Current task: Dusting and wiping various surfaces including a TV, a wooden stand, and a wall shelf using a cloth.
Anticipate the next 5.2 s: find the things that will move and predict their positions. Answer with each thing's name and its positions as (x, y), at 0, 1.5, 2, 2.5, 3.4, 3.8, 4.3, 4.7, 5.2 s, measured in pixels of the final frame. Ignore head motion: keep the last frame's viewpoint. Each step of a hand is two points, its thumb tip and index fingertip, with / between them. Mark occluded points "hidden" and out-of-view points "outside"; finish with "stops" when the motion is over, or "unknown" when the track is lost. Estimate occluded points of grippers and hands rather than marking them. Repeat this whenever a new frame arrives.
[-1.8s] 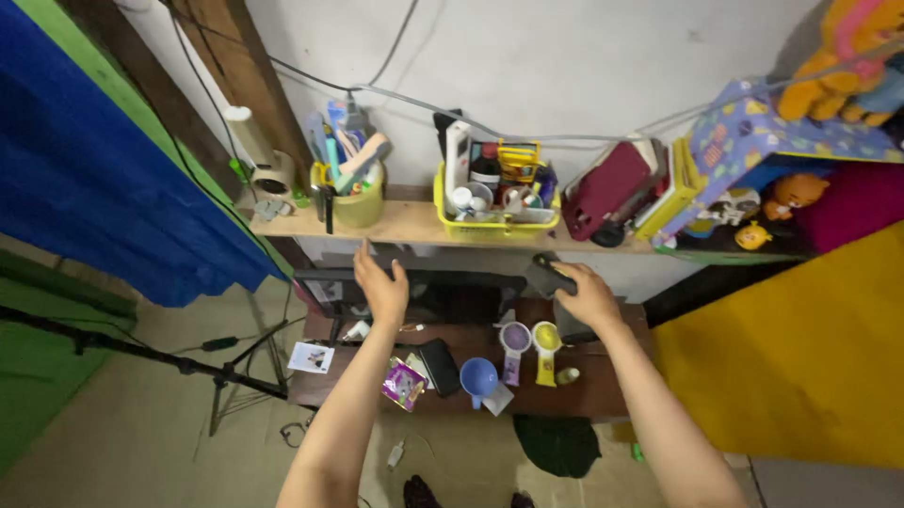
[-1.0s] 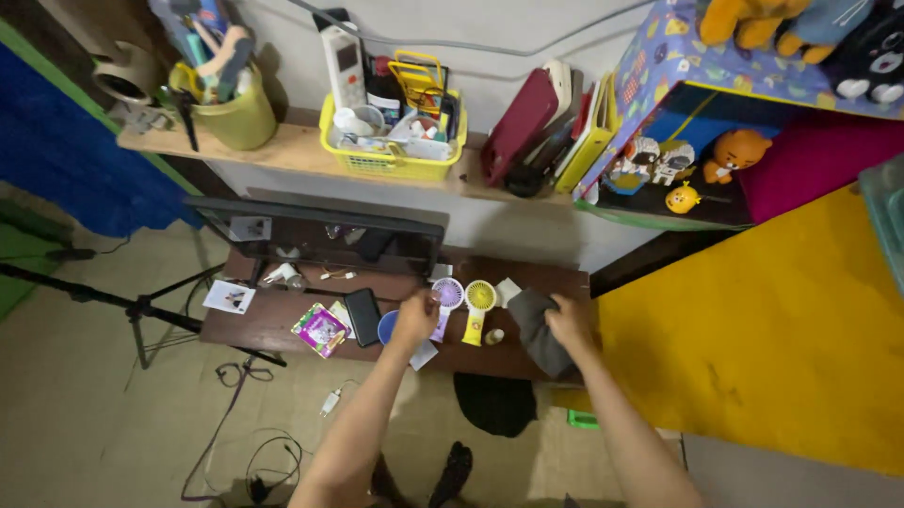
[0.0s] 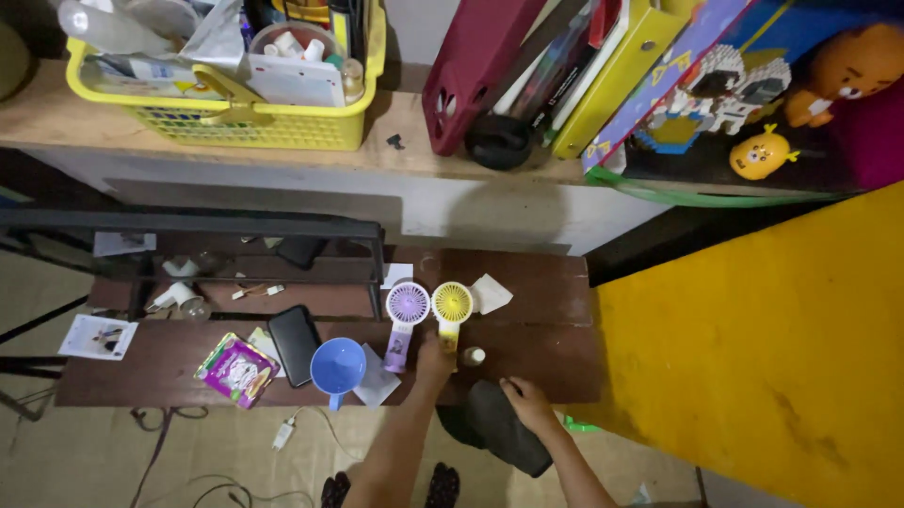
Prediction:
gray and yellow cleaning cloth: (503, 426) (213, 248) (286, 215) (306, 211) (312, 216) (314, 227) (378, 278) (452, 379) (463, 433)
yellow handheld fan: (451, 313) (16, 8) outside outside outside outside outside stops
purple handheld fan: (405, 317) (405, 317) (405, 317) (405, 317) (405, 317) (405, 317) (405, 317) (405, 317) (430, 323)
left hand: (455, 342)/(446, 343) (19, 75)/outside (92, 15)/outside (155, 32)/outside (200, 18)/outside (197, 17)/outside (126, 60)/(121, 96) (376, 311)/(374, 293) (435, 344)/(417, 330)
right hand: (501, 379)/(505, 382) (160, 172)/(152, 107) (265, 137)/(271, 102) (288, 134)/(289, 105) (295, 140)/(293, 122) (292, 150)/(293, 125) (366, 206)/(362, 192) (445, 323)/(436, 314) (448, 394)/(451, 372)

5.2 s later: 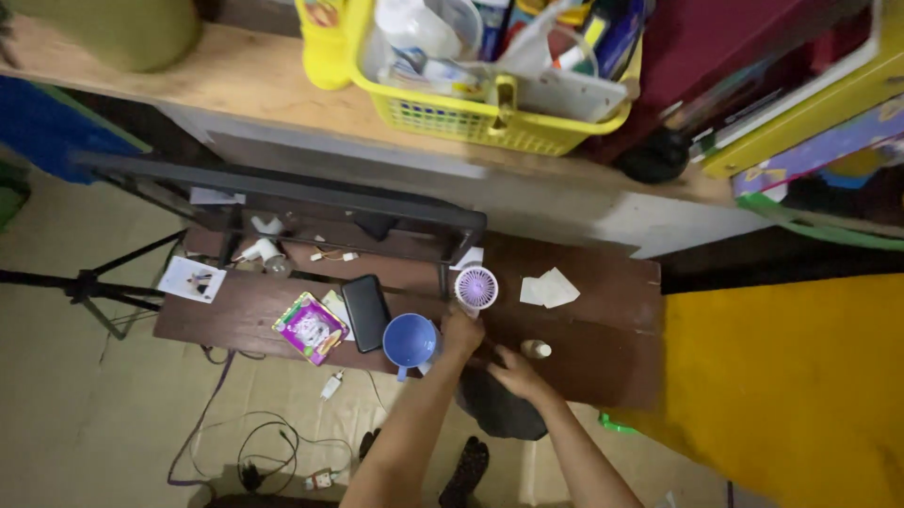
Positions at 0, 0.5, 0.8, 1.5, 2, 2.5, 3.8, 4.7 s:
gray and yellow cleaning cloth: (499, 402) (493, 399) (505, 395) (424, 268) (223, 196) (265, 194) (523, 297) (547, 428)
purple handheld fan: (473, 296) (476, 297) (508, 299) (360, 125) outside outside outside outside
left hand: (477, 317)/(461, 302) (473, 317)/(468, 308) (504, 317)/(505, 301) (366, 175)/(365, 125) outside outside outside (524, 358)/(523, 351)
right hand: (487, 365)/(490, 344) (480, 360)/(484, 331) (495, 352)/(504, 320) (398, 216)/(405, 166) (159, 119)/(146, 0) (215, 114)/(194, 15) (509, 226)/(503, 198) (551, 386)/(548, 353)

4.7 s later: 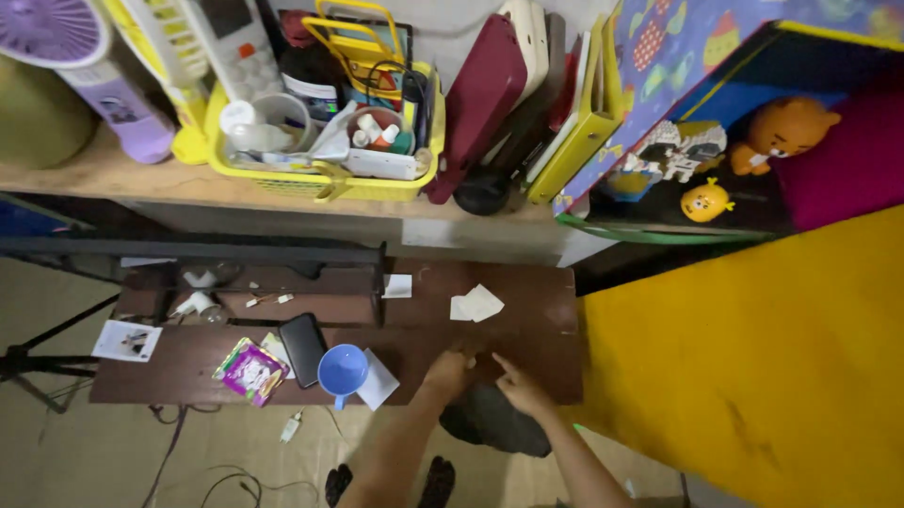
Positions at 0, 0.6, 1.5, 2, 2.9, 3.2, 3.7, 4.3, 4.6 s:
gray and yellow cleaning cloth: (497, 419) (511, 411) (408, 266) (526, 326) (632, 351) (609, 396) (591, 392) (617, 368) (606, 370)
small bottle with white cap: (469, 360) (476, 343) (416, 82) (429, 49) (363, 43) (389, 81) stops
left hand: (472, 360)/(472, 355) (478, 347)/(475, 344) (396, 119)/(383, 10) (428, 63)/(414, 19) (490, 86)/(461, 34) (573, 271)/(572, 248) (464, 342)/(466, 336) (489, 393)/(477, 366) (516, 394)/(499, 375)
right hand: (498, 382)/(494, 354) (501, 370)/(500, 341) (429, 183)/(454, 88) (510, 222)/(526, 151) (614, 256)/(602, 250) (578, 349)/(600, 294) (570, 356)/(587, 325) (587, 349)/(580, 314) (580, 354)/(568, 322)

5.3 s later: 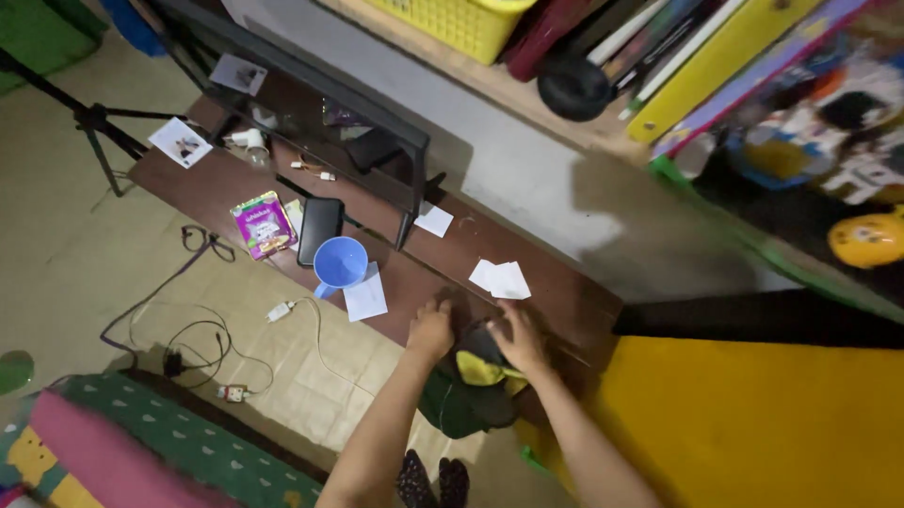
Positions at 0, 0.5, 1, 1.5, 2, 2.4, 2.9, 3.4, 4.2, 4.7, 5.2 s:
gray and yellow cleaning cloth: (486, 373) (475, 368) (475, 368) (475, 368) (462, 376) (534, 344) (595, 316) (533, 265) (570, 278) (483, 303) (545, 344)
white paper scraps: (500, 279) (492, 277) (462, 275) (334, 328) (351, 330) stops
left hand: (446, 326)/(447, 301) (438, 308)/(432, 282) (430, 297)/(417, 274) (323, 344)/(304, 341) (387, 353)/(378, 341) (427, 349)/(419, 323) (427, 327)/(414, 296) (424, 321)/(413, 291) (420, 324)/(415, 292) (427, 314)/(416, 292) (392, 339)/(384, 331)
right hand: (490, 329)/(503, 299) (480, 294)/(497, 266) (465, 282)/(462, 277) (400, 335)/(387, 321) (435, 381)/(461, 344) (525, 359)/(549, 326) (565, 319)/(594, 304) (513, 278)/(531, 256) (556, 297)/(568, 270) (477, 328)/(474, 297) (544, 362)/(557, 334)

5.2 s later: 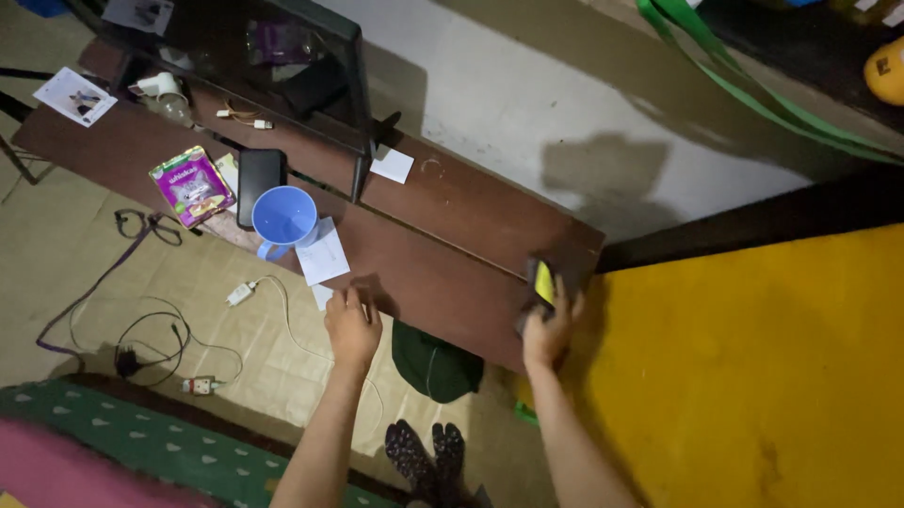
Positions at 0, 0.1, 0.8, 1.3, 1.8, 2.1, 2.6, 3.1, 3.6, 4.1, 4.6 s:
gray and yellow cleaning cloth: (544, 289) (554, 311) (416, 269) (510, 261) (343, 294) (356, 284) (382, 276) (485, 285) (564, 289) (548, 292) (435, 256)
blue plastic mug: (284, 216) (284, 216) (284, 216) (284, 216) (284, 216) (269, 229) (312, 208) (491, 200) (565, 222) (558, 214) (558, 214)
left hand: (370, 301)/(359, 294) (370, 314)/(365, 289) (315, 315)/(311, 294) (313, 311)/(296, 290) (240, 281)/(234, 269) (247, 253)/(240, 257) (281, 230)/(283, 231) (458, 210)/(454, 210) (542, 235)/(535, 234) (504, 236)/(492, 229) (321, 257)/(298, 249)
right hand: (543, 310)/(555, 277) (546, 327)/(564, 298) (432, 299)/(420, 261) (496, 287)/(510, 252) (360, 322)/(324, 294) (378, 307)/(343, 282) (394, 302)/(366, 277) (488, 321)/(485, 285) (553, 311)/(574, 282) (534, 310)/(561, 287) (443, 288)/(439, 247)

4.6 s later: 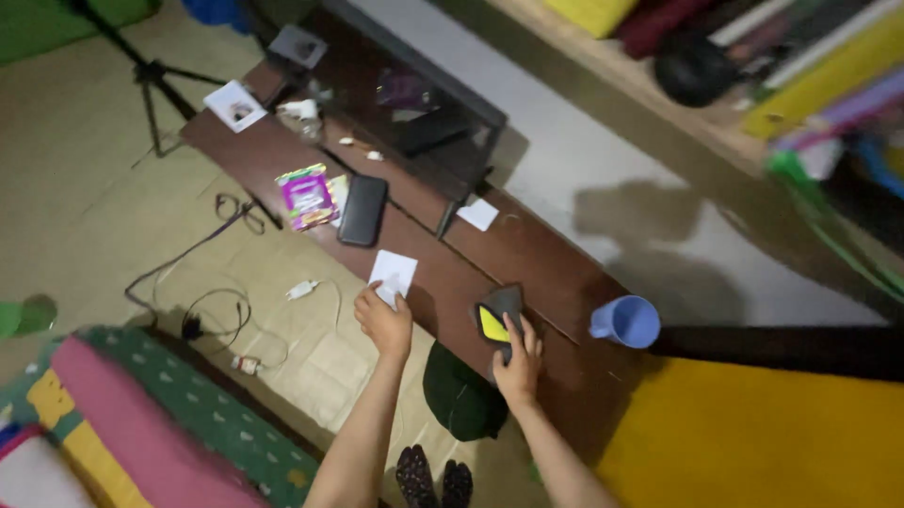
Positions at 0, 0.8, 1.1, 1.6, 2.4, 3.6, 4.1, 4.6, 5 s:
gray and yellow cleaning cloth: (499, 319) (476, 282) (476, 282) (476, 282) hidden hidden hidden hidden hidden
white paper sheet: (393, 275) (398, 265) (397, 264) (384, 252) (374, 209) (336, 193) (328, 197) (328, 194) (362, 186)
small white card: (477, 214) (478, 198) (485, 195) (417, 235) hidden hidden hidden hidden hidden
black power bank: (363, 210) (363, 210) (363, 210) (363, 210) (356, 199) (320, 188) (313, 191) (314, 190) (347, 184)
white-bordered photo card: (234, 106) (234, 106) (234, 106) (234, 106) (234, 106) (234, 106) (226, 99) (251, 154) (236, 165)
left hand: (398, 296)/(379, 284) (377, 276)/(371, 280) (378, 277)/(374, 284) (367, 272)/(362, 267) (324, 219)/(322, 213) (224, 170)/(218, 166) (230, 123)/(229, 102) (250, 184)/(253, 165) (230, 187)/(236, 181)
right hand: (500, 351)/(506, 314) (477, 214)/(492, 189) (480, 208)/(496, 196) (421, 229)/(421, 228) (363, 202)/(372, 200) (316, 179)/(322, 166) (309, 185)/(315, 170) (310, 184)/(319, 171) (342, 179)/(353, 168)

